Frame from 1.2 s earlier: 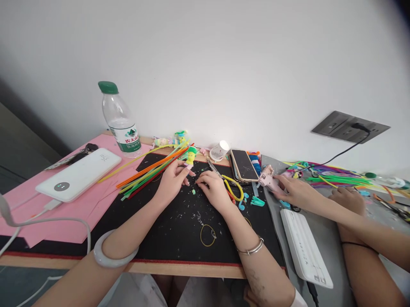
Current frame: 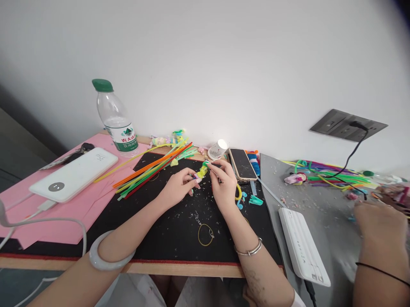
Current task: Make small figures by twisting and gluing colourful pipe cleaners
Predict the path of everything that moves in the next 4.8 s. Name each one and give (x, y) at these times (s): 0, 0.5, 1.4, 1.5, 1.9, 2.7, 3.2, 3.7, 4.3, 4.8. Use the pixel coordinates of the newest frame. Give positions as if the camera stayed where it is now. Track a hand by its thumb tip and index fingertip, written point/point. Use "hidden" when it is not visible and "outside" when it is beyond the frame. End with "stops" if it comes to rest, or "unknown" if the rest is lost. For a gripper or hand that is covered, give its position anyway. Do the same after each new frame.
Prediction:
green and yellow pipe cleaner figure: (203, 171) (203, 170) (203, 170) (203, 170) (203, 170) (187, 156) (189, 157) (196, 161) (201, 166) (201, 166)
left hand: (201, 179)/(198, 178) (200, 180)/(198, 178) (200, 180)/(197, 178) (199, 180)/(197, 178) (199, 179)/(197, 177) (189, 165)/(186, 166) (191, 166)/(187, 167) (196, 170)/(192, 171) (200, 176)/(197, 174) (200, 175)/(197, 174)
right hand: (214, 170)/(206, 165) (213, 170)/(208, 169) (213, 170)/(207, 169) (212, 171)/(207, 170) (211, 171)/(205, 170) (254, 166)/(249, 171) (249, 198)/(249, 202) (222, 166)/(220, 166) (210, 167)/(209, 167) (212, 167)/(210, 166)

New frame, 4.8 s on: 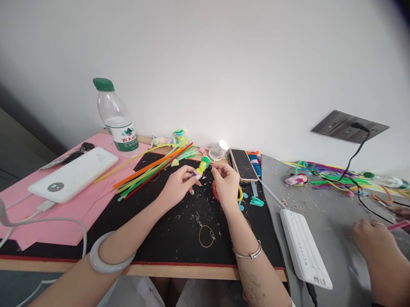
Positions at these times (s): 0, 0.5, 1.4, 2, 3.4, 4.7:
green and yellow pipe cleaner figure: (202, 166) (201, 165) (180, 151) (183, 153) (196, 163) (184, 155)
left hand: (201, 176)/(198, 175) (199, 173)/(196, 173) (184, 160)/(181, 161) (186, 161)/(184, 162) (195, 172)/(192, 171) (191, 164)/(190, 163)
right hand: (214, 167)/(211, 167) (216, 166)/(213, 165) (206, 172)/(204, 174) (204, 169)/(202, 170) (206, 166)/(202, 166) (250, 206)/(248, 207)

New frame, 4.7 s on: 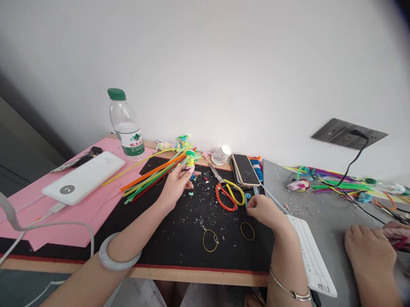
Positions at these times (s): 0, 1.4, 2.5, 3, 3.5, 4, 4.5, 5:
green and yellow pipe cleaner figure: (190, 160) (209, 179) (212, 181) (208, 174) (201, 177) (200, 177) (199, 176) (202, 178)
blue pipe cleaner piece with coiled ends: (247, 200) (211, 166) (212, 167) (210, 165) (203, 169) (205, 169) (205, 169) (202, 169)
left hand: (196, 169)/(195, 168) (209, 185)/(209, 181) (209, 187)/(208, 169) (206, 182)/(206, 166) (199, 182)/(205, 172) (202, 174)/(204, 170) (202, 173)/(204, 173) (207, 180)/(205, 175)
right hand: (253, 211)/(251, 212) (216, 176)/(217, 170) (219, 174)/(222, 171) (219, 173)/(222, 169) (212, 174)/(213, 171) stops

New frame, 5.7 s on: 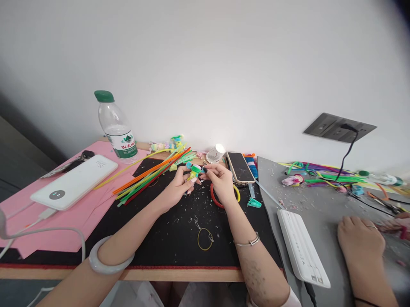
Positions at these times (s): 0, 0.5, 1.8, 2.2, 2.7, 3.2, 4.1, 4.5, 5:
green and yellow pipe cleaner figure: (193, 176) (194, 175) (193, 174) (194, 174) (196, 176) (199, 177) (191, 186) (190, 186) (193, 183)
left hand: (198, 176)/(195, 172) (198, 177)/(193, 176) (197, 176)/(194, 175) (197, 177)/(194, 177) (199, 179)/(195, 176) (197, 182)/(200, 178) (190, 175)/(189, 183) (190, 174)/(188, 183) (192, 172)/(192, 179)
right hand: (205, 170)/(204, 168) (205, 172)/(200, 166) (200, 170)/(203, 178) (204, 168)/(205, 178) (201, 169)/(200, 168) (203, 169)/(202, 170) (196, 174)/(195, 174) (195, 176)/(195, 177) (199, 172)/(197, 173)

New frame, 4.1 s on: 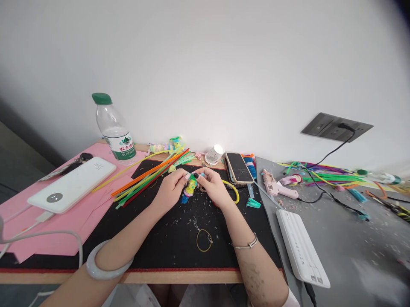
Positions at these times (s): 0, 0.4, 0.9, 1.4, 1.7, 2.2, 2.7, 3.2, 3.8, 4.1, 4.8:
green and yellow pipe cleaner figure: (190, 187) (188, 187) (192, 184) (193, 185) (194, 183) (193, 183) (195, 183) (195, 185) (195, 183) (204, 194) (203, 191)
pink hot glue gun: (274, 186) (274, 186) (274, 186) (274, 186) (274, 186) (274, 186) (274, 186) (274, 186) (271, 183) (271, 180) (252, 166)
blue pipe cleaner piece with coiled ends: (194, 175) (193, 175) (194, 172) (192, 171) (191, 171) (190, 171) (204, 168) (201, 184) stops
left hand: (188, 176)/(188, 184) (189, 175)/(186, 185) (190, 173)/(191, 181) (195, 177)/(192, 176) (195, 176)/(192, 176) (194, 175)/(189, 175) (197, 179)/(192, 175) (199, 182)/(198, 184) (200, 186)/(196, 181) (199, 192)/(197, 184) (201, 193)/(199, 192)
right hand: (195, 175)/(194, 176) (193, 177)/(194, 178) (197, 173)/(196, 174) (200, 171)/(193, 173) (200, 173)/(193, 172) (199, 172)/(201, 173) (210, 167)/(210, 169) (234, 166)/(230, 162) (278, 188)/(277, 180) (276, 188)/(274, 179) (244, 171)/(244, 163)

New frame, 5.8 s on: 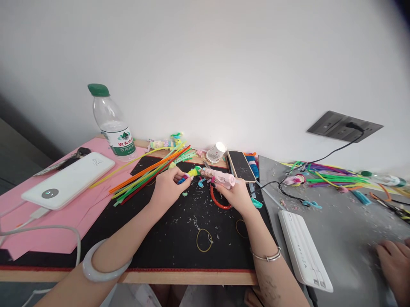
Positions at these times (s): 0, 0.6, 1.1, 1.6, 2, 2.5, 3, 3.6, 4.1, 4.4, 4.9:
green and yellow pipe cleaner figure: (191, 174) (190, 172) (191, 170) (193, 174) (191, 174) (192, 174) (192, 172) (182, 161) (180, 157) (181, 158) (183, 162)
pink hot glue gun: (220, 177) (219, 177) (221, 177) (220, 177) (219, 177) (219, 178) (219, 178) (237, 169) (271, 178) (275, 183) (275, 183)
left hand: (192, 178)/(186, 180) (191, 174)/(185, 180) (189, 169)/(184, 178) (192, 178)/(186, 180) (191, 180)/(187, 181) (192, 179)/(186, 181) (192, 173)/(185, 178) (181, 165)/(178, 170) (180, 163)/(177, 165) (182, 164)/(179, 166) (185, 167)/(181, 169)
right hand: (216, 184)/(215, 181) (216, 184)/(214, 178) (217, 183)/(217, 181) (217, 184)/(218, 184) (216, 184)/(215, 182) (216, 184)/(216, 182) (215, 185)/(214, 180) (232, 173)/(233, 173) (270, 185)/(276, 182) (246, 174)/(242, 171) (209, 182)/(205, 182)

